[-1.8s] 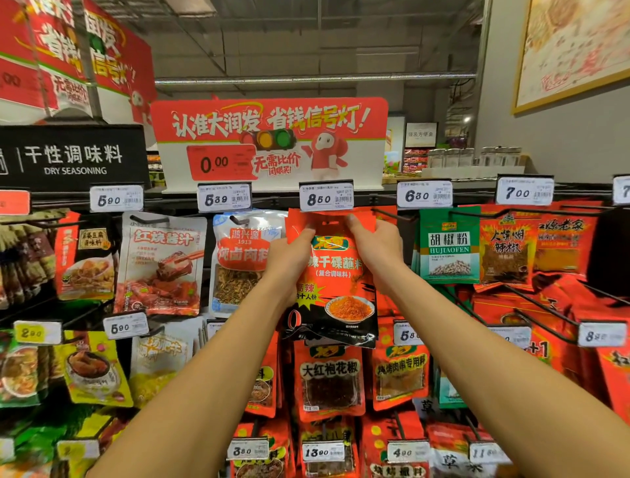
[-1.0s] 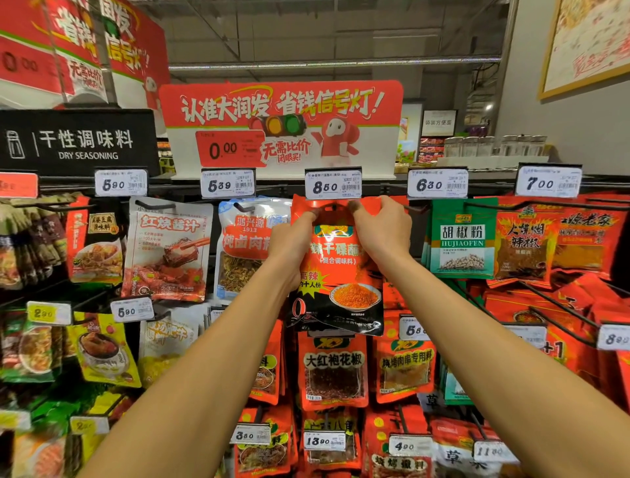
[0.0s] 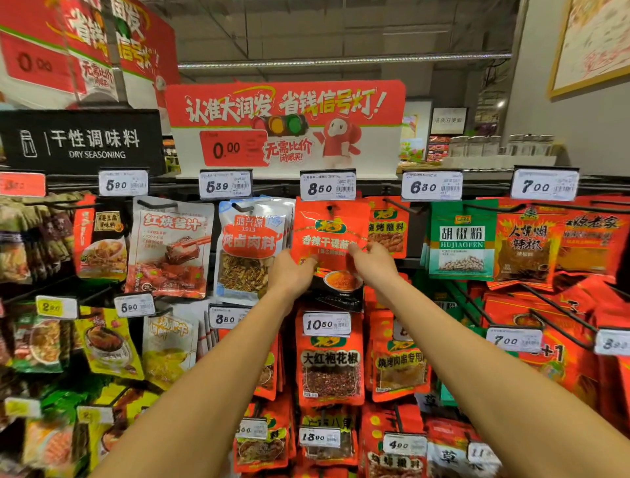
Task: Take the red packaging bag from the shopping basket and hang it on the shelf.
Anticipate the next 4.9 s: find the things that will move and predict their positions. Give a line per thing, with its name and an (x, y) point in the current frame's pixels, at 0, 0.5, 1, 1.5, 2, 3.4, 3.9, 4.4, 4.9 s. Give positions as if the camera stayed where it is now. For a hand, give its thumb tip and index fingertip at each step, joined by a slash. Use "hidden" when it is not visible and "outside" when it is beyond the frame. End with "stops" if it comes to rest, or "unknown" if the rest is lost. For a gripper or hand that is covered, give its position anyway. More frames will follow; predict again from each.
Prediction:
red seasoning bag: (330, 251) (348, 245) stops
red seasoning bag: hidden hidden hidden outside outside outside outside outside (263, 335)
red seasoning bag: hidden hidden hidden hidden hidden outside outside outside (387, 311)
left hand: (313, 253)/(305, 253) (287, 345)/(298, 345) outside outside outside outside outside outside (254, 324)/(248, 304)
right hand: (353, 242)/(356, 249) (407, 334)/(401, 347) outside outside outside outside outside (379, 456)/(370, 449) (394, 257)/(393, 268)

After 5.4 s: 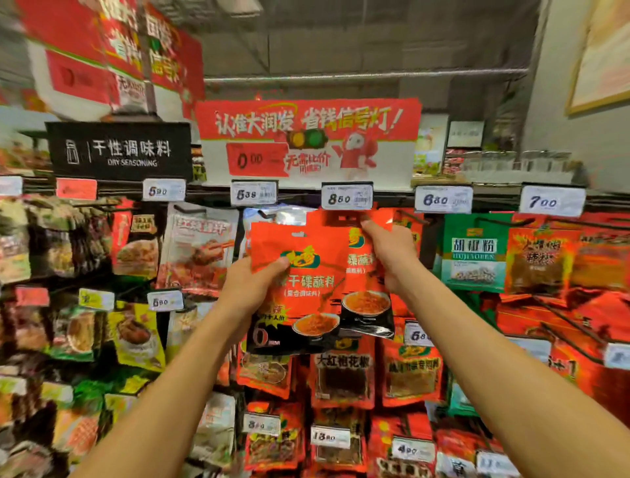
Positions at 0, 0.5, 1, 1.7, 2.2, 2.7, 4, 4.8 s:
red seasoning bag: (295, 288) (325, 279) (346, 272) (348, 262) (348, 258) (346, 237) stops
red seasoning bag: (362, 273) (378, 273) (393, 290) hidden hidden hidden hidden hidden
left hand: (288, 262)/(289, 261) (309, 231)/(312, 238) (331, 226)/(329, 235) (339, 264)/(329, 258) (326, 265)/(317, 260) (310, 403)/(321, 406) outside outside
right hand: (361, 224)/(358, 232) (375, 211)/(367, 228) (367, 215)/(368, 232) (361, 253)/(381, 244) (387, 264)/(389, 261) (426, 400)/(424, 410) outside outside

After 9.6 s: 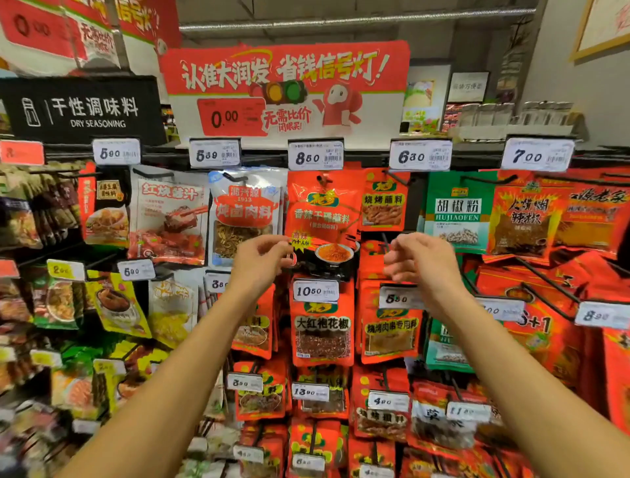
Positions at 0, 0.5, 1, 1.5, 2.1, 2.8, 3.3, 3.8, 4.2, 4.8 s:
red seasoning bag: hidden hidden hidden outside outside outside outside outside (291, 417) (269, 286)
red seasoning bag: hidden hidden hidden hidden hidden outside outside outside (393, 406) (360, 273)
left hand: (285, 248)/(291, 248) (312, 461)/(324, 462) outside outside outside outside outside outside (273, 411)/(273, 402) (250, 266)/(254, 260)
right hand: (399, 247)/(393, 254) (419, 468)/outside outside outside outside outside outside outside (396, 377)/(392, 367) (360, 216)/(358, 230)

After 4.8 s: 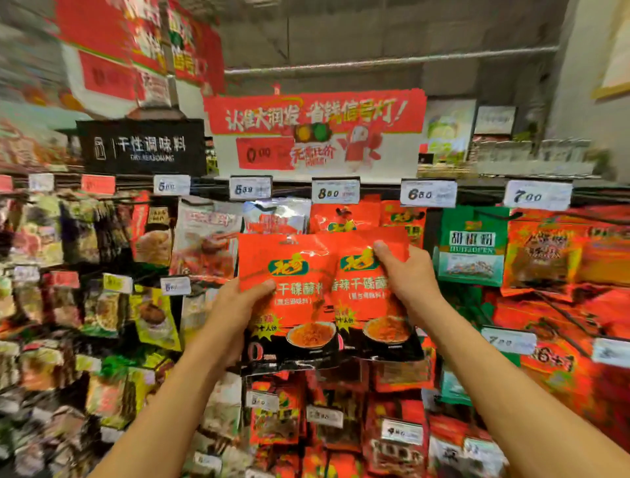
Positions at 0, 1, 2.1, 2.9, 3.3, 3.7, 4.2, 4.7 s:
red seasoning bag: (289, 301) (329, 274) (355, 260) (346, 252) (332, 240) stops
red seasoning bag: (372, 294) (362, 261) hidden hidden hidden hidden hidden hidden
left hand: (274, 282)/(278, 277) (300, 235)/(299, 235) (316, 243)/(309, 232) (321, 250)/(312, 246) (311, 338)/(323, 345) outside outside outside
right hand: (373, 242)/(371, 255) (364, 209)/(357, 229) (358, 232)/(369, 236) (380, 236)/(384, 242) (402, 354)/(400, 362) outside outside outside

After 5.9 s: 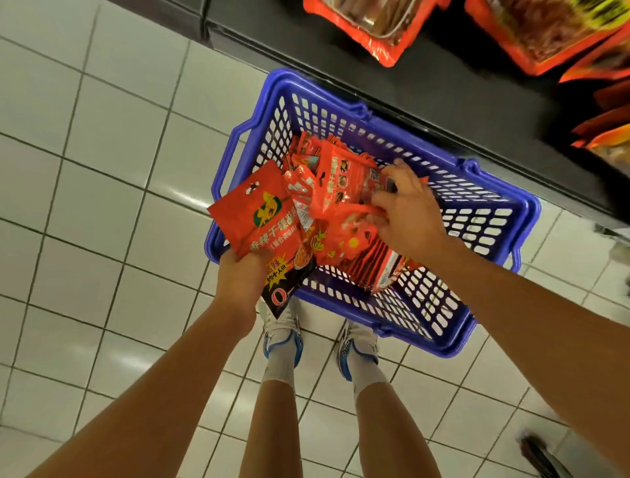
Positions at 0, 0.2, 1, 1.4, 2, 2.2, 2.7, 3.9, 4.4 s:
red seasoning bag: (352, 182) (369, 196) hidden hidden hidden hidden hidden hidden hidden
left hand: (269, 247)/(269, 239) (270, 233)/(273, 225) unknown
right hand: (370, 220)/(371, 205) (381, 189)/(379, 178) unknown

